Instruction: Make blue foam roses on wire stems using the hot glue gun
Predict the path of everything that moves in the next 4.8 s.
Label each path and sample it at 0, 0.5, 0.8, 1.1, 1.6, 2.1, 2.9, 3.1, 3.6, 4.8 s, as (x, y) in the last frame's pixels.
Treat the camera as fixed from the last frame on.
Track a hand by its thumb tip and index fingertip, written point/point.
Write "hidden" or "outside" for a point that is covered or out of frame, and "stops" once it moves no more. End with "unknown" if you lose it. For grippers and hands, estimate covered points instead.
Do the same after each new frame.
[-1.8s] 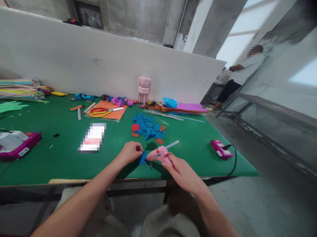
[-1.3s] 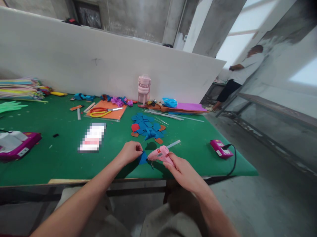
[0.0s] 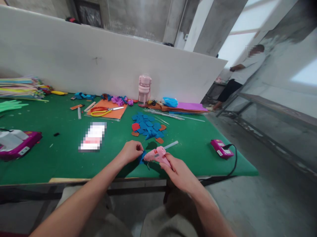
pink hot glue gun: (158, 155) (158, 155) (161, 154) (160, 154) (158, 155) (158, 155) (158, 155) (158, 155) (166, 153) (171, 154)
right hand: (162, 163)/(160, 161) (162, 163)/(159, 160) (164, 161)/(161, 157) (164, 162)/(160, 157) (162, 163)/(159, 160) (162, 163)/(160, 161) (162, 164)/(159, 161) (162, 163)/(160, 161) (169, 161)/(166, 159) (173, 159)/(171, 164)

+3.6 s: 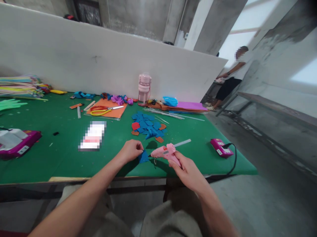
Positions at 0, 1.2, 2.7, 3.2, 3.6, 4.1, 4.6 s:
pink hot glue gun: (167, 152) (171, 153) (180, 141) stops
blue foam rose on wire stem: (150, 132) (150, 132) (150, 132) (145, 125) (148, 126) (155, 128) (155, 129)
blue foam petal: (144, 157) (144, 157) (139, 152) (153, 137) (162, 133) (168, 133) (166, 134)
left hand: (140, 151)/(142, 152) (141, 151)/(143, 152) (141, 144)/(138, 144) (136, 129)/(138, 132) (148, 133)/(148, 135) (159, 141)/(158, 143) (159, 143)/(158, 145)
right hand: (170, 160)/(167, 158) (174, 158)/(172, 163) (141, 145)/(142, 152) (156, 134)/(158, 142) (166, 130)/(167, 139) (171, 130)/(172, 140) (170, 130)/(171, 140)

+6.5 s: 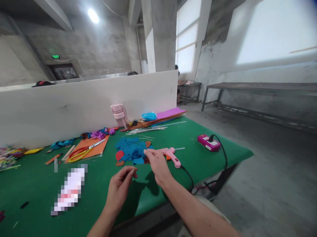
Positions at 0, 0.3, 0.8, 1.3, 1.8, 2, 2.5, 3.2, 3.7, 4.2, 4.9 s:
blue foam rose on wire stem: (137, 155) (137, 155) (138, 155) (138, 156) (137, 155) (136, 156) (135, 155) (133, 154) (134, 155) (134, 156) (130, 157)
right hand: (144, 150)/(147, 159) (143, 151)/(145, 160) (144, 151)/(146, 160) (143, 151)/(145, 160) (143, 152)/(145, 161) (143, 152)/(146, 160) (138, 162)/(135, 162) (135, 161)/(133, 160) (135, 160)/(134, 159) (134, 162)/(132, 157) (128, 168)/(128, 161)

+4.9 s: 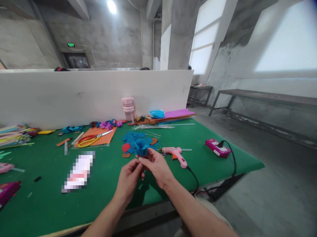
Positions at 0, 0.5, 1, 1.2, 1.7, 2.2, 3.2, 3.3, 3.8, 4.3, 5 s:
blue foam rose on wire stem: (141, 149) (133, 157) (132, 156) (133, 155) (134, 154) (133, 151) (132, 151) (133, 151) (131, 150) (129, 152) (140, 155)
left hand: (145, 163)/(148, 164) (134, 158)/(136, 159) (129, 156)/(131, 152) (132, 158)/(132, 157) (135, 160)/(137, 157) (135, 160)/(134, 160) (136, 159)/(135, 156) (138, 160)/(137, 157) (137, 159)/(135, 158) (137, 159)/(134, 156) (144, 167)/(140, 160)
right hand: (139, 159)/(139, 153) (134, 165)/(131, 163) (134, 164)/(132, 165) (135, 163)/(134, 163) (135, 163)/(134, 164) (136, 160)/(136, 163) (143, 159)/(139, 157) (143, 160)/(139, 155) (143, 161)/(135, 156) (141, 160)/(134, 157) (146, 156)/(144, 153)

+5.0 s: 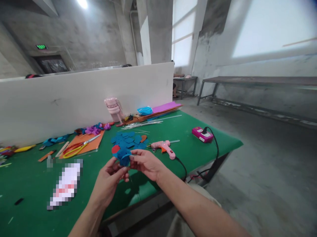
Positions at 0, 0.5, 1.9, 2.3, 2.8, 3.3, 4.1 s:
blue foam rose on wire stem: (124, 157) (125, 156) (124, 163) (123, 157) (108, 152) (108, 153) (101, 155)
left hand: (129, 167)/(125, 161) (131, 167)/(124, 157) (128, 174)/(126, 167) (128, 168)/(123, 165) (115, 160)/(105, 152) (112, 162)/(115, 157) (112, 162)/(111, 159)
right hand: (128, 157)/(128, 154) (133, 156)/(133, 152) (133, 158)/(134, 157) (136, 151)/(138, 151) (115, 172)/(119, 173) (119, 168)/(118, 170) (153, 143)/(154, 142)

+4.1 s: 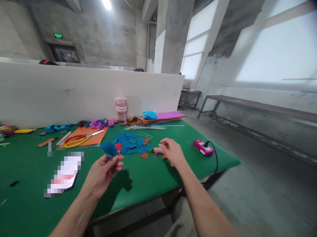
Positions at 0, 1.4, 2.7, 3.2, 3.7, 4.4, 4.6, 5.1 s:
pink hot glue gun: (161, 151) (147, 147) stops
right hand: (158, 147)/(158, 146) (145, 154)/(142, 149) (145, 155)/(142, 146) stops

